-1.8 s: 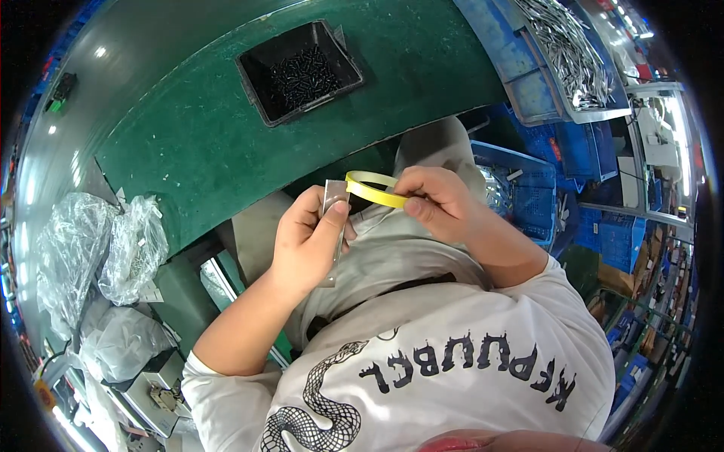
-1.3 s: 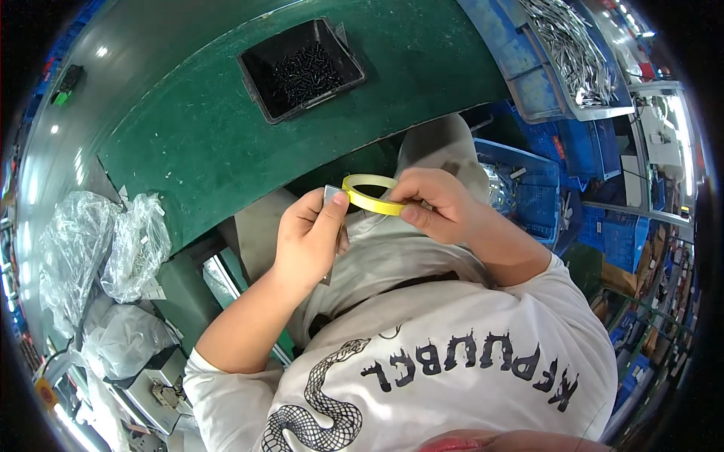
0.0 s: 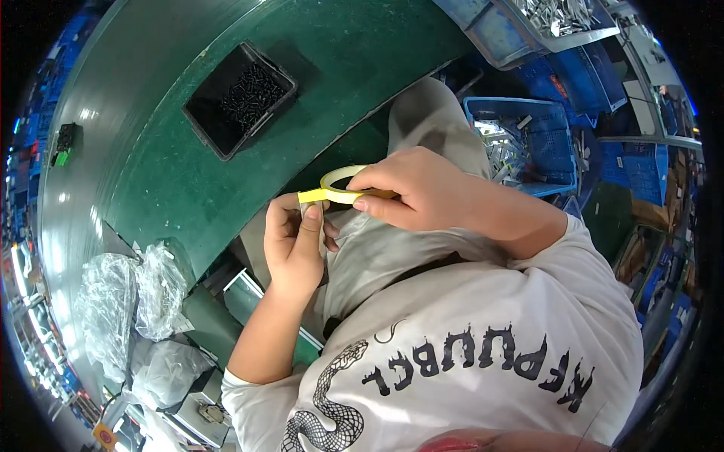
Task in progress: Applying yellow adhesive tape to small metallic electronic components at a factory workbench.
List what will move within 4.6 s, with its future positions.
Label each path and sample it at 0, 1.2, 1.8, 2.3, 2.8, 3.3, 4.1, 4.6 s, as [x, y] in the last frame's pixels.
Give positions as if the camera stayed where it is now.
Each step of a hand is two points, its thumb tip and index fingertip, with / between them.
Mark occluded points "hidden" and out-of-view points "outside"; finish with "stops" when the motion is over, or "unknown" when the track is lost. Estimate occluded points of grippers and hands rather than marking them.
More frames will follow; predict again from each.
yellow tape roll: [354, 185] [347, 186] [354, 177] [357, 181] [364, 114] [306, 47] [320, 32] [339, 53]
flat metal strip: [315, 228] [317, 211] [314, 220] [326, 245] [327, 215] [269, 109] [258, 152] [340, 184]
left hand: [313, 208]/[312, 199] [317, 207]/[302, 183] [304, 208]/[322, 209] [312, 205]/[321, 209] [315, 127]/[321, 130] [249, 58]/[260, 62] [226, 65]/[233, 76] [331, 144]/[332, 116]
right hand: [365, 207]/[357, 192] [359, 214]/[349, 198] [361, 202]/[349, 181] [365, 202]/[346, 186] [353, 119]/[336, 116] [268, 43]/[266, 48] [302, 31]/[289, 27] [365, 187]/[342, 167]

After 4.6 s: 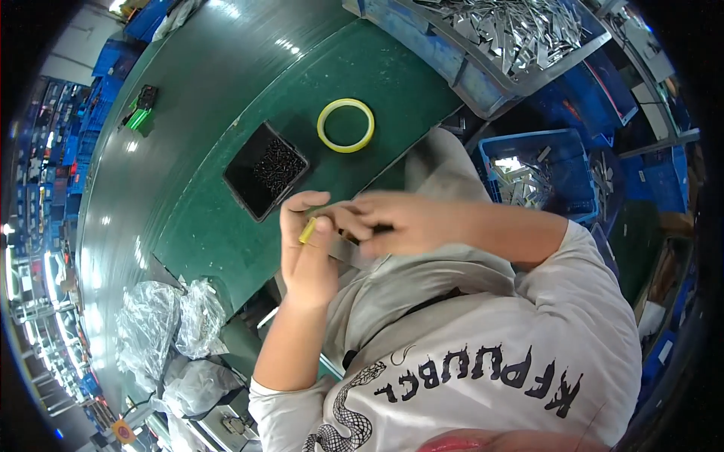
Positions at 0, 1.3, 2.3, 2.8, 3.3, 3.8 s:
flat metal strip: hidden [506, 70] [356, 233] [313, 253] [338, 267] [389, 119]
left hand: [325, 221]/[326, 198] [333, 256]/[323, 260] [360, 288]/[338, 247] [307, 247]/[317, 239] [324, 247]/[334, 252] [336, 351]/[361, 345]
right hand: [364, 246]/[346, 230] [524, 57]/[531, 56] [384, 264]/[390, 246] [349, 252]/[343, 226] [362, 274]/[336, 280] [385, 102]/[380, 109]

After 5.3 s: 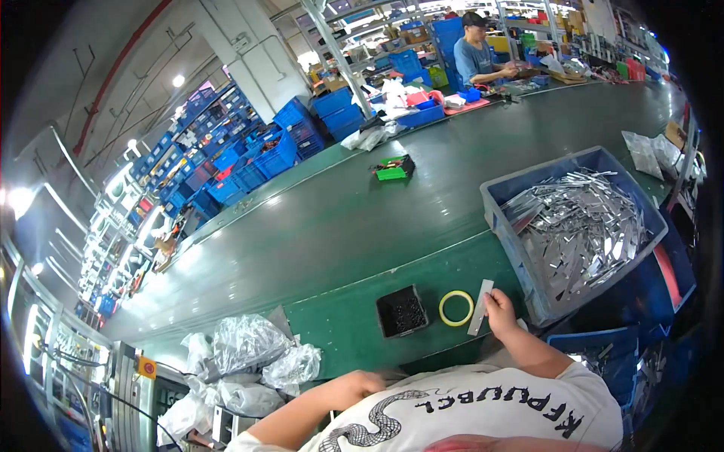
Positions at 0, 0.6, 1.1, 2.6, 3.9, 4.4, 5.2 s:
yellow tape roll: [456, 308] [456, 308] [456, 308] [457, 307] [426, 371] stops
flat metal strip: [481, 307] [483, 306] [484, 306] [407, 374] [399, 384] stops
left hand: [382, 409]/[385, 402] [379, 395]/[379, 395] [382, 404]/[389, 397] [411, 378]/[415, 367] [412, 387]/[410, 378] stops
right hand: [485, 296]/[484, 305] [490, 295]/[489, 302] [489, 295]/[488, 303] [455, 323]/[455, 314] [429, 395]/[428, 389] stops

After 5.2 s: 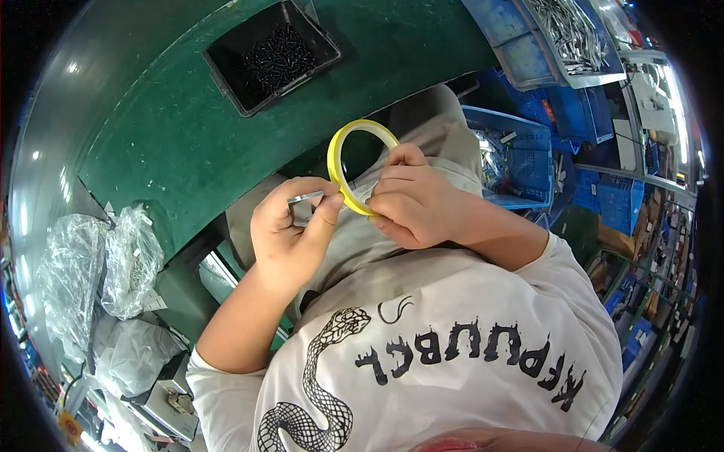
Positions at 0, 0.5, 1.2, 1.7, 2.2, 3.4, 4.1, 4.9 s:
yellow tape roll: [365, 167] [366, 173] [367, 170] [362, 173] [364, 175] hidden [393, 175] [394, 176]
flat metal strip: [304, 208] [307, 214] [319, 234] [315, 240] [322, 238] [319, 203] [331, 192] [333, 194]
left hand: [336, 202]/[329, 189] [337, 206]/[332, 198] [333, 207]/[333, 189] [322, 209]/[324, 192] [321, 208]/[326, 195] [341, 214]/[338, 207] [336, 190]/[342, 194] [339, 198]/[337, 195]
right hand: [372, 218]/[371, 207] [374, 222]/[373, 211] [376, 220]/[375, 208] [373, 223]/[370, 216] [375, 219]/[371, 216] [366, 207]/[361, 201] [363, 187]/[368, 186] [363, 184]/[369, 183]

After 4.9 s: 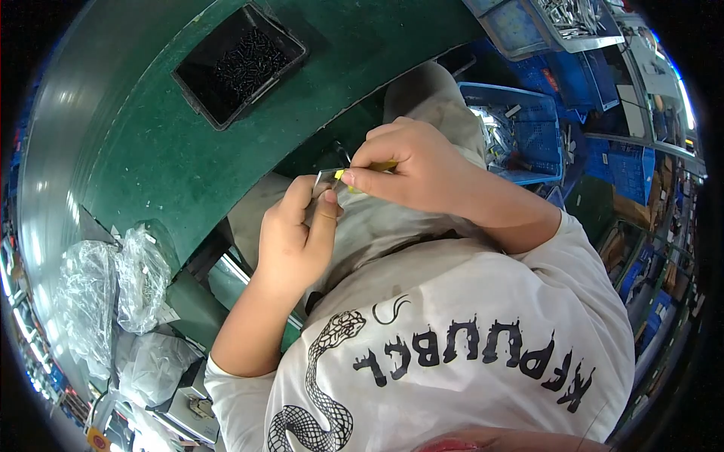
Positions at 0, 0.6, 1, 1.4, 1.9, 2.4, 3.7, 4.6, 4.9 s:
yellow tape roll: [382, 167] [375, 160] [367, 164] [358, 153] [355, 155] [360, 155] [363, 150] [362, 152] [364, 129]
flat metal strip: [324, 192] [324, 190] [306, 188] [306, 181] [309, 185] [305, 186] [299, 185] [318, 222] [314, 205]
left hand: [330, 196]/[329, 192] [336, 202]/[318, 178] [319, 196]/[306, 163] [311, 186]/[311, 168] [318, 193]/[313, 178] [324, 191]/[306, 177] [294, 181]/[306, 174] [304, 174]/[321, 174] [309, 133]/[320, 152]
right hand: [350, 179]/[358, 178] [343, 180]/[357, 169] [354, 181]/[333, 148] [368, 179]/[345, 160] [363, 181]/[342, 162] [369, 184]/[342, 167] [370, 177]/[341, 153] [376, 178]/[343, 167] [370, 129]/[346, 120]

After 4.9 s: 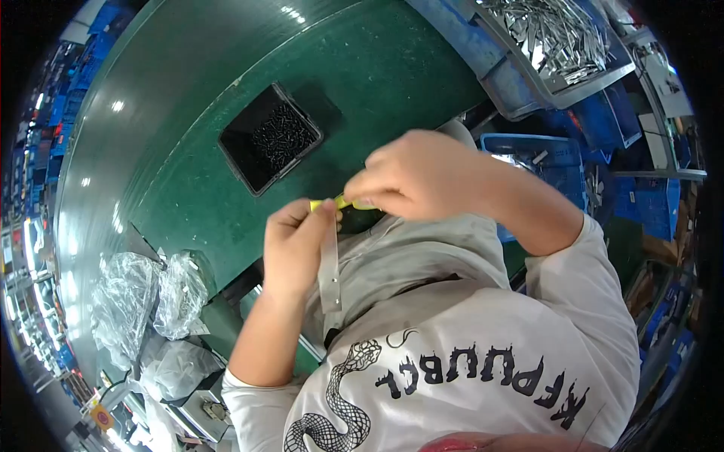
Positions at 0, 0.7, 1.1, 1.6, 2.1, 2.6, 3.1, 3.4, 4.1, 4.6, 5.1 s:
yellow tape roll: [368, 201] [348, 97] [362, 102] [380, 108] [380, 108] [380, 108] [380, 108] [380, 108] [380, 108] [374, 152] [360, 210]
flat metal strip: [328, 259] [300, 155] [278, 200] [321, 233] [435, 212] hidden hidden hidden hidden hidden hidden
flat metal strip: hidden hidden hidden hidden hidden hidden hidden hidden [346, 234] [317, 239] [301, 250]
left hand: [327, 200]/[336, 216] [288, 103]/[296, 111] [266, 122]/[274, 142] [293, 197]/[317, 179] [371, 260]/[347, 196] [342, 242]/[343, 220] [347, 243]/[345, 226] [357, 245]/[352, 241] [360, 247]/[351, 249] [349, 248]/[334, 244] [348, 255]/[319, 239]
right hand: [372, 202]/[354, 193] [316, 94]/[313, 102] [350, 102]/[334, 95] [388, 175]/[369, 158] [465, 211]/[463, 202] [570, 61]/[578, 68] [550, 59]/[550, 51] [571, 25]/[578, 31] [360, 169]/[366, 153] [388, 184]/[388, 176] [382, 249]/[375, 242]

